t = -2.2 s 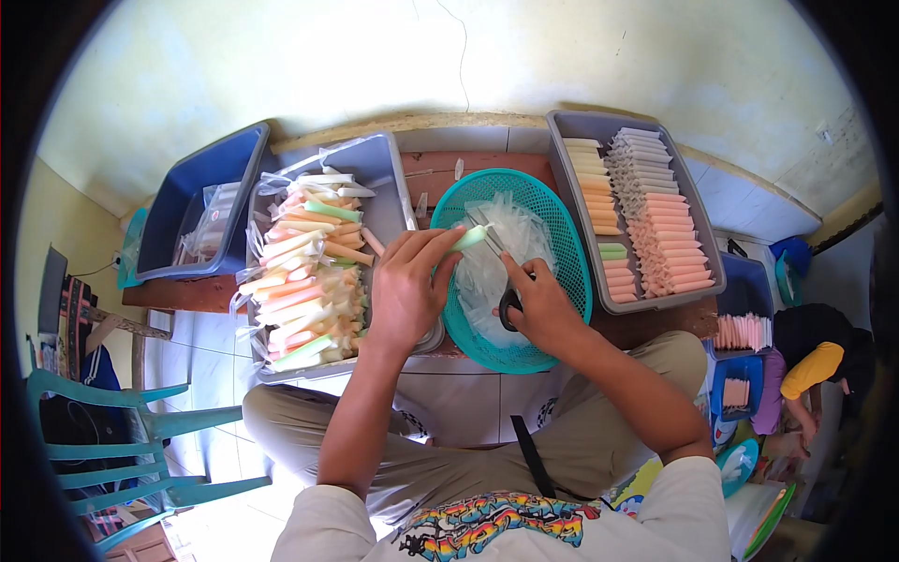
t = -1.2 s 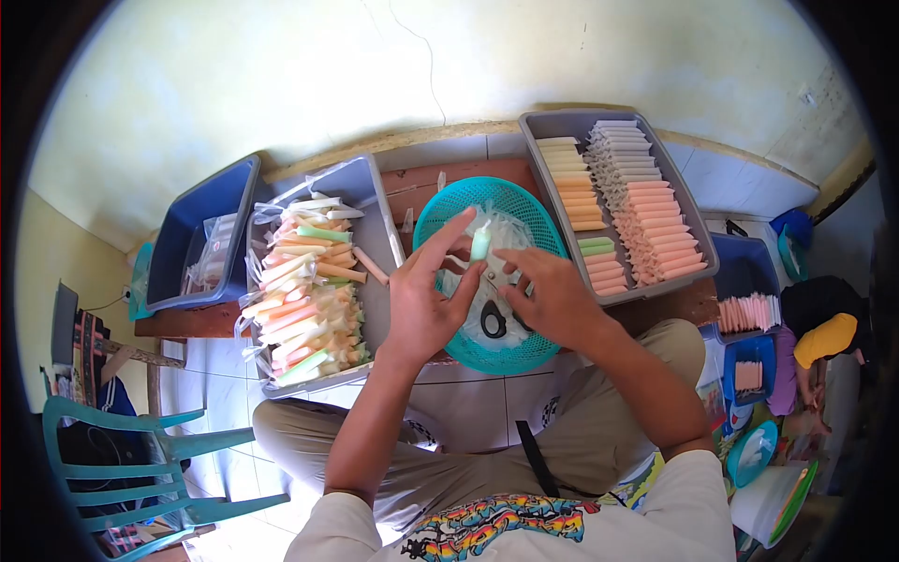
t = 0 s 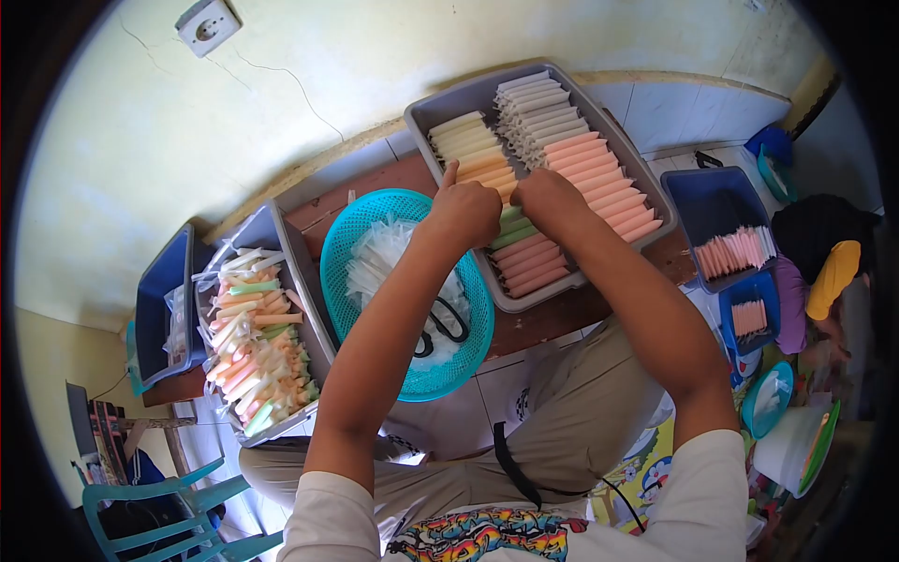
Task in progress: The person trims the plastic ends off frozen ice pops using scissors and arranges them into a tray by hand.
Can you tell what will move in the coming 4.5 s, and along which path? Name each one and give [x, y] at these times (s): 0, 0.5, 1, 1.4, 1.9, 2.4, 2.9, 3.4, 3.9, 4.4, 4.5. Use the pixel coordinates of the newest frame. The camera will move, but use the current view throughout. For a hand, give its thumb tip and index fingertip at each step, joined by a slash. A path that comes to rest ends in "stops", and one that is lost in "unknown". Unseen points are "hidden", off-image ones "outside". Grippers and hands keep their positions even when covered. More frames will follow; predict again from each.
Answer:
left hand: [476, 220]/[488, 219] [483, 225]/[479, 226] [483, 227]/[478, 229] [486, 225]/[479, 228] [489, 222]/[483, 227] [489, 220]/[481, 224] [486, 223]/[482, 225] [488, 213]/[484, 213] [479, 192]/[475, 191] [475, 183]/[476, 188] [474, 183]/[477, 188]
right hand: [522, 201]/[520, 204] [524, 204]/[516, 205] [526, 208]/[525, 210] [528, 205]/[524, 207] [532, 211]/[528, 210] [532, 212]/[529, 209] [527, 219]/[523, 207] [527, 194]/[522, 189] [524, 175]/[518, 172] [524, 189]/[515, 180] [524, 189]/[517, 181]

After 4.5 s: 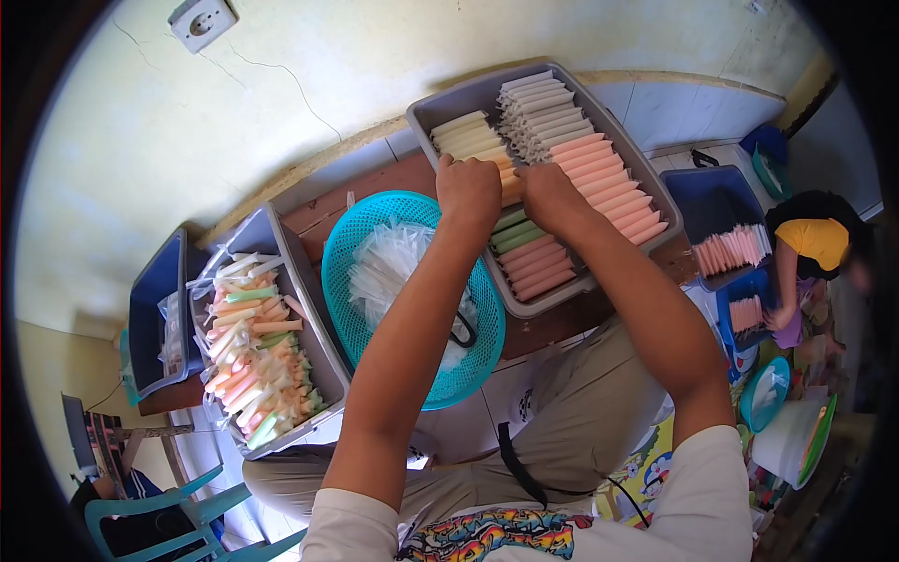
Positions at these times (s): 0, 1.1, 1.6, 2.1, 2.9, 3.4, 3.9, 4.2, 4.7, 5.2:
green ice pop: [251, 294] [251, 294] [251, 294] [250, 289] [241, 287] [303, 301] [370, 285] [384, 280] [365, 288] [349, 286]
left hand: [480, 185]/[482, 190] [421, 217]/[421, 197] [268, 304]/[261, 291] [222, 315]/[222, 300] [214, 315]/[201, 293] [270, 313]/[265, 294] [356, 298]/[351, 273] [371, 299]/[367, 273] [351, 313]/[346, 282] [330, 310]/[323, 282]
right hand: [530, 191]/[522, 183] [490, 202]/[472, 176] [310, 308]/[286, 286] [249, 305]/[239, 293] [245, 308]/[238, 294] [279, 335]/[252, 286] [349, 300]/[333, 267] [362, 271]/[368, 258] [360, 252]/[363, 254] [367, 241]/[363, 237]

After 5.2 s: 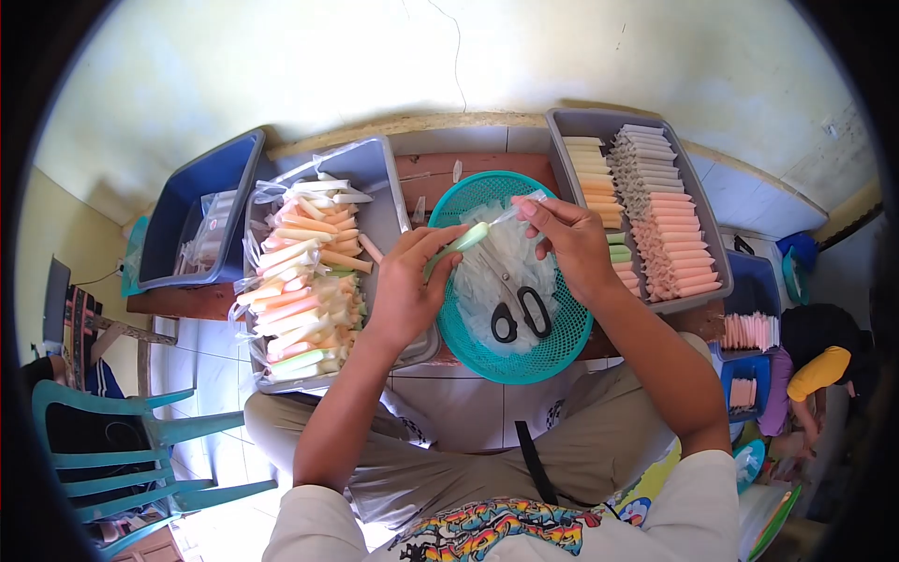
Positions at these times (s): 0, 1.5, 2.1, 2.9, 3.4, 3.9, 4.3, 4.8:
black-handled scissors: [511, 294] [503, 289] [514, 274] [511, 273] [512, 276] [510, 281] [512, 275] [505, 283]
green ice pop: [461, 243] [447, 238] [415, 219] [458, 235] [459, 236] [456, 235] [458, 234] [463, 237]
left hand: [455, 256]/[463, 226] [447, 250]/[447, 222] [415, 232]/[415, 205] [449, 252]/[455, 223] stops
right hand: [526, 205]/[511, 202] [511, 317]/[518, 273] [510, 332]/[511, 259] [497, 318]/[504, 245] [496, 314]/[504, 246] [498, 316]/[503, 251] [509, 315]/[520, 255] [515, 310]/[513, 264]

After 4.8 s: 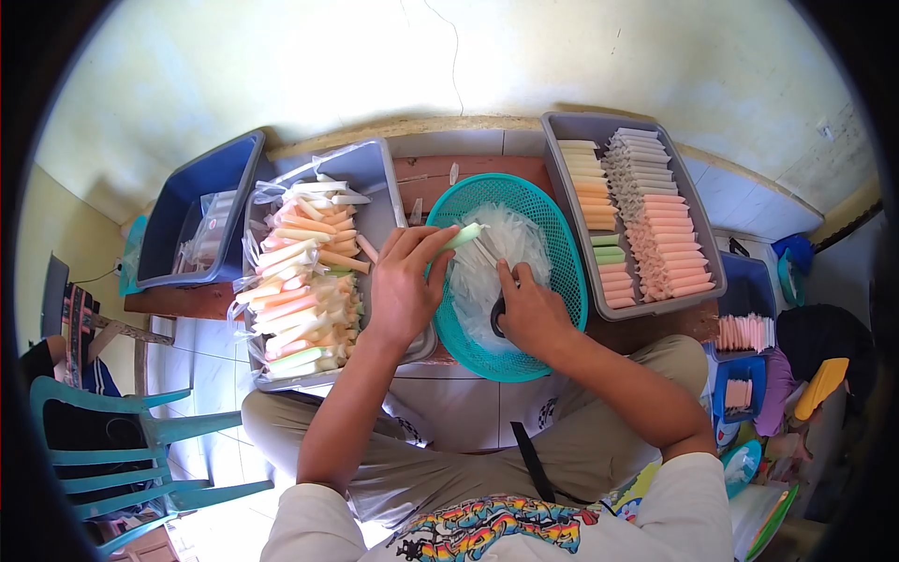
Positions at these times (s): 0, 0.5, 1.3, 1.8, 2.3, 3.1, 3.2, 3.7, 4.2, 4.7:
black-handled scissors: [500, 284] [509, 300] stops
green ice pop: [459, 237] [493, 219] [611, 222] [605, 238] stops
left hand: [447, 254]/[454, 228] [486, 239]/[488, 197] [595, 211]/[603, 204] [586, 227]/[577, 230] [584, 231]/[574, 233] [601, 206]/[612, 196] [599, 206]/[608, 195] [534, 227]/[540, 209] [395, 272]/[395, 255] [293, 350]/[287, 341]
right hand: [511, 310]/[509, 264] [515, 297]/[515, 251] [623, 219]/[614, 212] [611, 226]/[605, 227] [612, 228]/[608, 229] [646, 206]/[637, 191] [643, 207]/[639, 189] [591, 238]/[593, 212] [455, 281]/[449, 250] [328, 345]/[316, 322]

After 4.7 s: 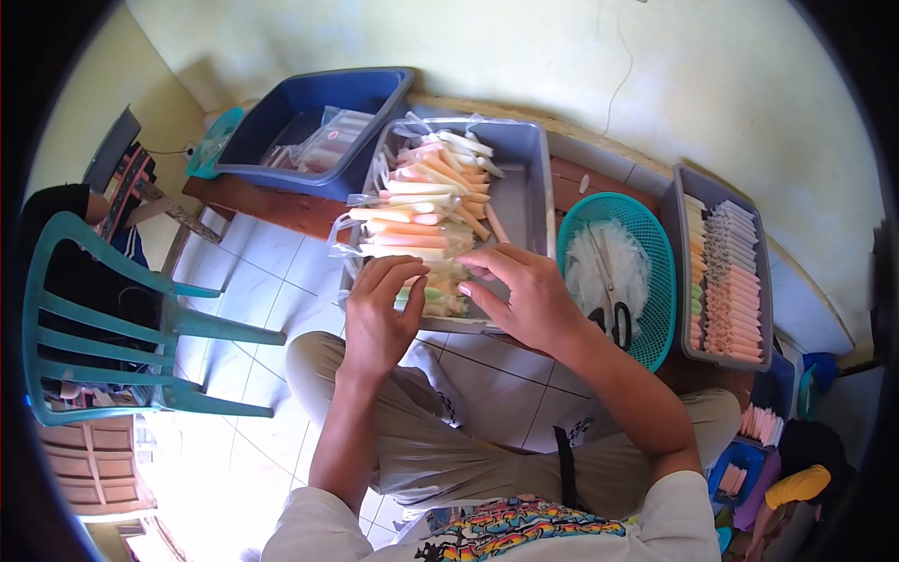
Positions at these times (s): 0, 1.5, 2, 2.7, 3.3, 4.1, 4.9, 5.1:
green ice pop: [419, 295] [617, 274] [639, 265] [627, 273] [600, 256] [590, 253] [593, 247] [582, 232]
left hand: [419, 281]/[420, 269] [610, 277]/[619, 240] [647, 277]/[643, 254] [627, 288]/[635, 260] [599, 268]/[616, 239] [596, 264]/[606, 237] [597, 257]/[604, 234] [585, 239]/[591, 217]
right hand: [468, 288]/[466, 261] [634, 299]/[633, 277] [653, 297]/[649, 278] [663, 263]/[657, 258] [666, 241]/[653, 238] [643, 268]/[645, 248] [603, 325]/[624, 279] [610, 330]/[626, 283]

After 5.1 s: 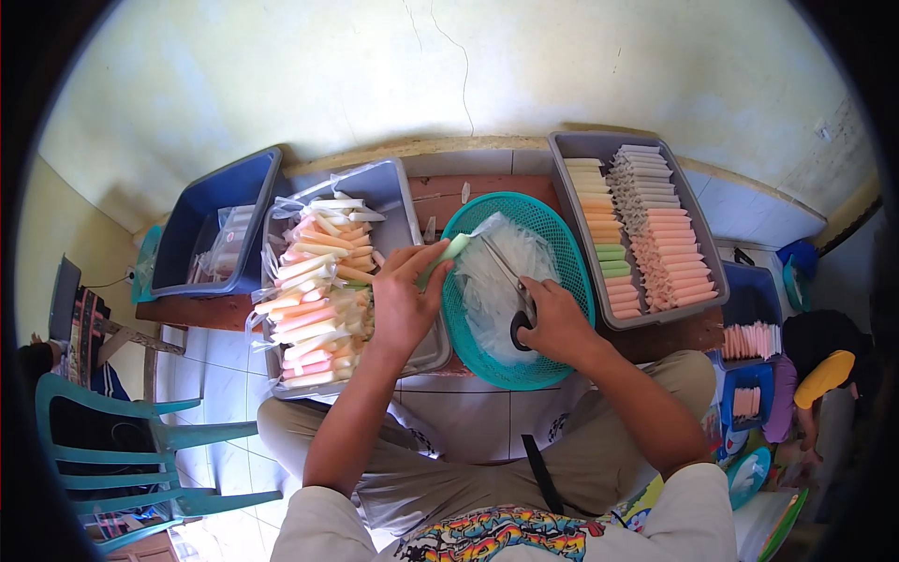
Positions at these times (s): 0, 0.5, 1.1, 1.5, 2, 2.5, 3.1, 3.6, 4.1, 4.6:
black-handled scissors: [521, 294] [523, 295] [512, 295] [513, 296] [514, 297] [513, 298] [514, 296] [507, 297] [530, 317] [530, 317]
green ice pop: [445, 256] [437, 246] [455, 257] [462, 262] [461, 262] [459, 261] [460, 258] [473, 271] [516, 271] [622, 251]
left hand: [448, 263]/[445, 240] [436, 257]/[435, 231] [453, 270]/[455, 244] [457, 275]/[461, 249] [456, 276]/[459, 250] [454, 275]/[458, 250] [456, 271]/[461, 242] [470, 286]/[471, 249] [520, 285]/[514, 254] [614, 251]/[604, 230]
right hand: [523, 332]/[527, 279] [515, 352]/[522, 277] [502, 350]/[509, 274] [504, 351]/[508, 271] [504, 349]/[508, 273] [504, 350]/[507, 277] [514, 333]/[513, 274] [518, 329]/[507, 281] [560, 303]/[561, 273] [631, 267]/[640, 252]

